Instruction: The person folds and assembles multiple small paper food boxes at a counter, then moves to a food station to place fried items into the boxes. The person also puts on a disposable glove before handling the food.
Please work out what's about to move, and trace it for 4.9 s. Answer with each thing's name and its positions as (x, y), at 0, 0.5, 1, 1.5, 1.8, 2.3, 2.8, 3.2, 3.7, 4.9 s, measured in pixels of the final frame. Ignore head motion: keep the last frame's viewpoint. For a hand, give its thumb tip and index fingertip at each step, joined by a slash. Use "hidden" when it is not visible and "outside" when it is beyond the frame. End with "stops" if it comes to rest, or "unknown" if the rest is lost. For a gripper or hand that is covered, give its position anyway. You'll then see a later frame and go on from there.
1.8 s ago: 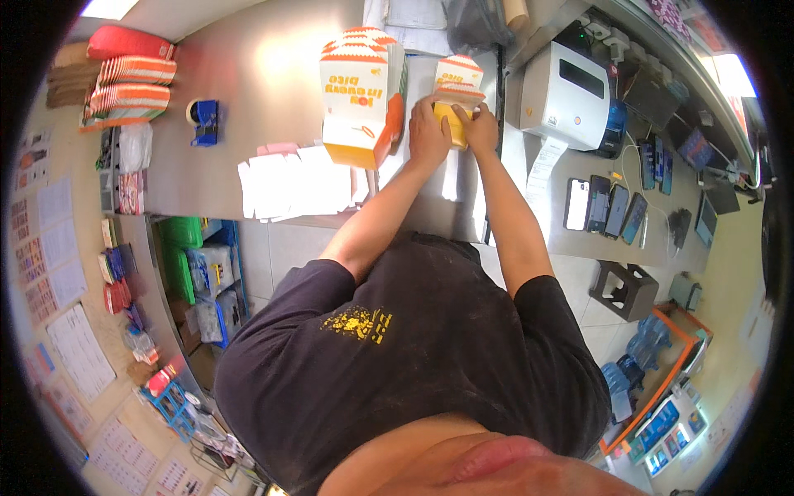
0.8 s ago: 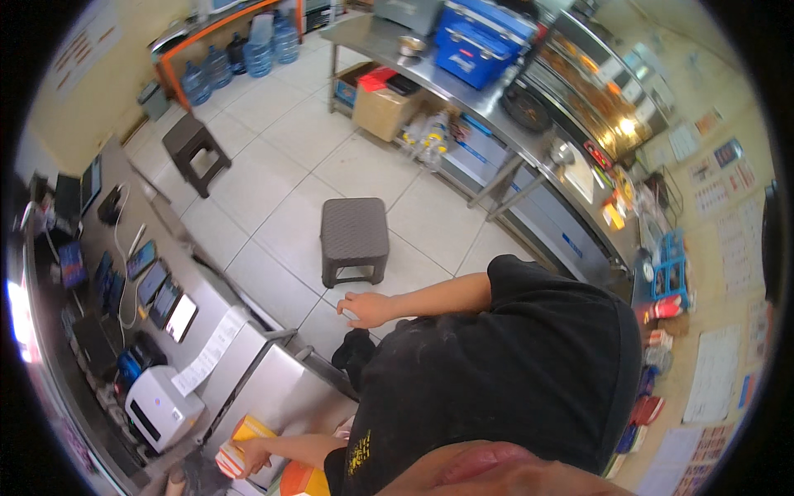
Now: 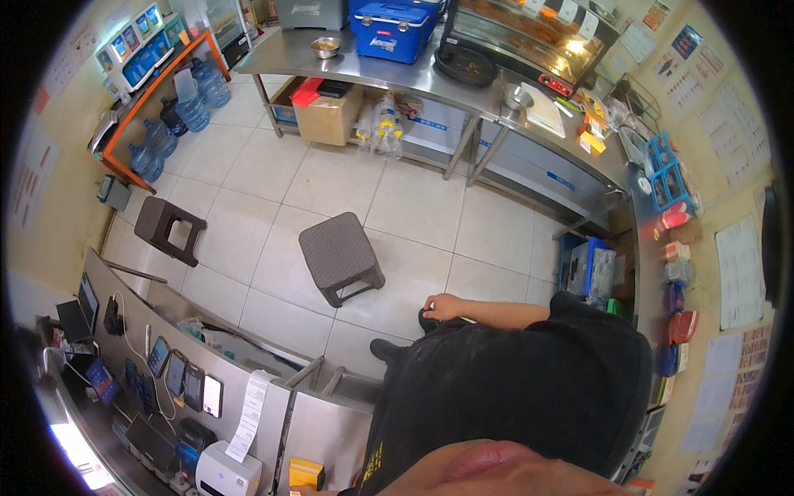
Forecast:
small yellow paper carton: (305, 477) hidden hidden hidden hidden hidden hidden (347, 480) stops
yellow and white paper food box: hidden hidden hidden (664, 392) (664, 392) (664, 392) (664, 392) hidden hidden (680, 245)
left hand: (288, 440)/(278, 443) (248, 422)/(236, 423) (460, 240)/(473, 236) (500, 193)/(506, 198) (548, 201)/(551, 210) (567, 220)/(568, 224) (550, 260)/(548, 259) (525, 241)/(524, 239) (547, 250)/(543, 247) (624, 203)/(617, 204)
right hand: (423, 316)/(427, 309) (484, 311)/(486, 313) (539, 274)/(537, 283) (561, 294)/(555, 298) (595, 324)/(587, 328) (654, 391)/(646, 392) (673, 348)/(670, 355) (665, 295)/(664, 299) (659, 309)/(656, 312) (676, 268)/(676, 269)

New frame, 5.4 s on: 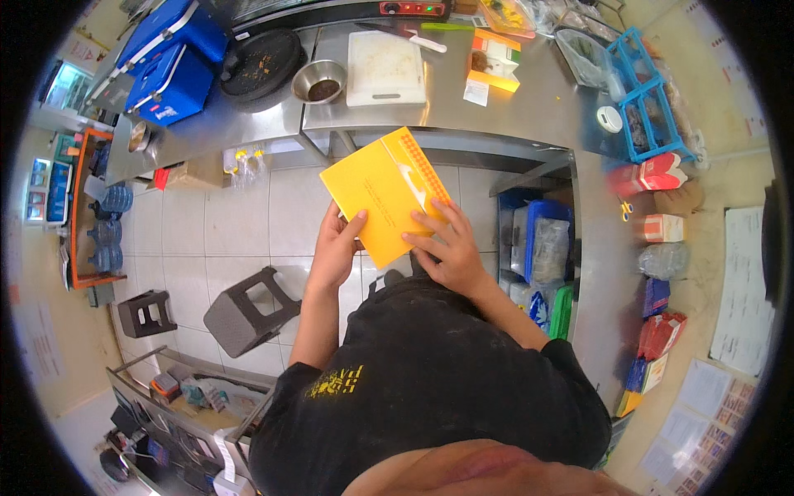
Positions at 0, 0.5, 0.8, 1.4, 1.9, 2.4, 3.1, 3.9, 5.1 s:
yellow and white paper food box: (386, 195) (337, 90) (315, 53) (290, 44) (296, 37) (284, 52) (318, 57) (349, 48) (349, 48)
left hand: (363, 212)/(359, 188) (317, 106)/(320, 100) (302, 61)/(273, 59) (276, 37)/(284, 32) (274, 45)/(276, 54) (283, 65)/(278, 59) (285, 53)/(289, 48) (319, 60)/(317, 60) (507, 252)/(499, 251)
right hand: (420, 248)/(410, 231) (369, 102)/(381, 79) (348, 61)/(350, 41) (317, 54)/(330, 19) (315, 33)/(321, 33) (288, 37)/(292, 24) (345, 62)/(363, 62) (396, 89)/(405, 88) (599, 400)/(596, 404)

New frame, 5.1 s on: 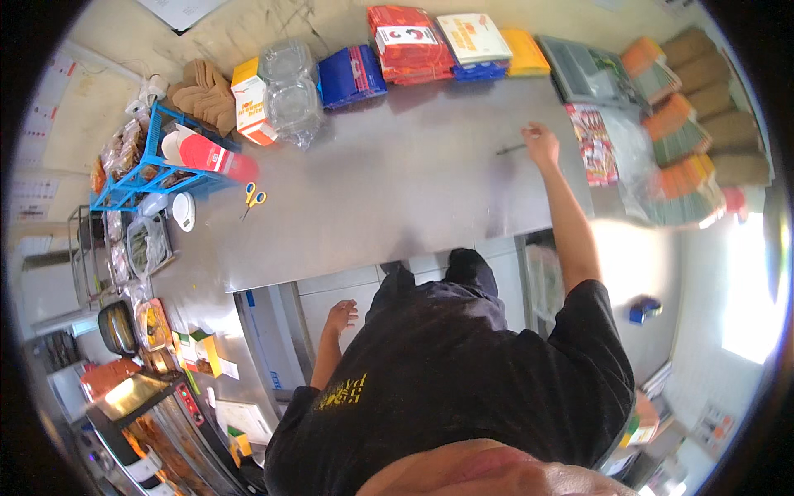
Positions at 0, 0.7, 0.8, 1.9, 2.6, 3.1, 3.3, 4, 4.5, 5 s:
yellow and white paper food box: (525, 52) (543, 24) (548, 22) (436, 484) (320, 477) (293, 490) (287, 483) (269, 451) stops
left hand: (352, 303)/(354, 306) (455, 331)/(450, 331) (458, 328)/(451, 327) (432, 461)/(425, 462) (331, 479)/(324, 478) (302, 480)/(290, 481) (294, 479)/(290, 475) (274, 455)/(268, 453) (297, 480)/(303, 477) (296, 478)/(301, 475)
right hand: (523, 129)/(530, 125) (525, 40)/(536, 40) (534, 33)/(543, 32) (440, 461)/(429, 472) (312, 449)/(308, 445) (289, 475)/(276, 474) (280, 470)/(269, 467) (264, 439)/(257, 427) (248, 433)/(254, 430) (248, 472)/(251, 473)

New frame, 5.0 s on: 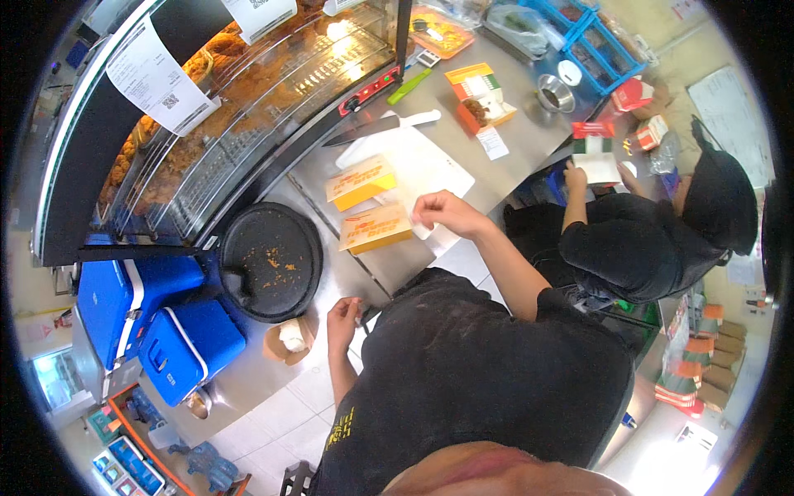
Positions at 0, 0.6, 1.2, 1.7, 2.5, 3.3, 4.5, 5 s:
left hand: (356, 299)/(361, 302) (354, 302)/(357, 301) (355, 307)/(358, 304) (371, 294)/(371, 292) (451, 304)/(445, 301) (472, 333)/(463, 328) (484, 358)/(478, 355) (517, 320)/(511, 321)
right hand: (414, 218)/(413, 225) (512, 462)/(489, 458) (490, 463)/(478, 450) (511, 424)/(497, 407) (636, 394)/(625, 390) (650, 405)/(644, 404) (684, 355)/(685, 348) (631, 200)/(625, 190)

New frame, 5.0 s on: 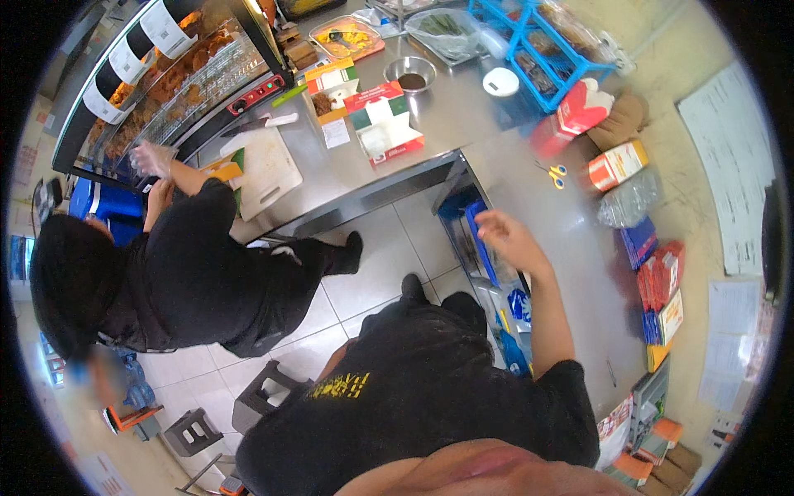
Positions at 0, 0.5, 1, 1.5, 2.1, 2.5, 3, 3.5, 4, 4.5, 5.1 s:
blue packet of disposable gloves: hidden hidden (444, 24) (452, 36) (467, 43) (450, 115) (443, 163) (462, 120) (457, 98) stops
clear disposable plastic glove: hidden hidden hidden hidden hidden hidden (477, 186) (570, 181) (489, 143) (391, 222) (340, 400)
left hand: (361, 345)/(360, 345) (353, 284)/(354, 288) (348, 265)/(347, 272) (345, 279)/(345, 285) (388, 100)/(392, 111) (419, 96)/(463, 102) (406, 150)/(461, 146) (461, 114)/(466, 114) (481, 149)/(467, 136) (361, 231)/(352, 221) (317, 412)/(315, 399)
right hand: (482, 232)/(481, 218) (474, 41)/(480, 33) (453, 30)/(458, 25) (452, 24)/(458, 31) (483, 34)/(474, 41) (472, 108)/(481, 98) (496, 177)/(496, 174) (593, 147)/(586, 143) (484, 141)/(488, 125) (388, 203)/(387, 198) (325, 372)/(329, 368)

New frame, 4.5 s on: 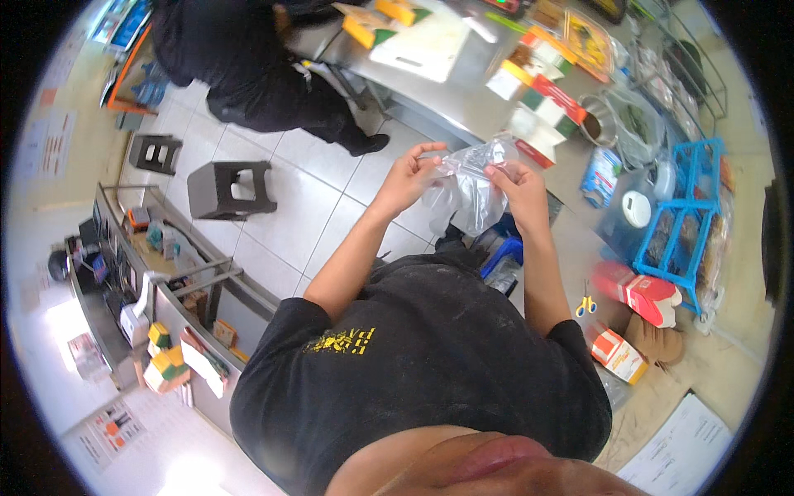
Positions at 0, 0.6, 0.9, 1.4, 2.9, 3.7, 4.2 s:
clear disposable plastic glove: (469, 186) (281, 248) (259, 223) (205, 152) (155, 150) hidden hidden
left hand: (443, 164)/(445, 151) (256, 236)/(265, 226) (250, 216)/(239, 195) (193, 166)/(185, 155) (151, 183)/(150, 178) (174, 167)/(172, 157) (214, 92)/(220, 83)
right hand: (484, 173)/(487, 169) (296, 218)/(302, 219) (265, 210)/(272, 215) (223, 148)/(229, 144) (158, 140)/(169, 120) (207, 109)/(214, 110) (287, 42)/(286, 45)

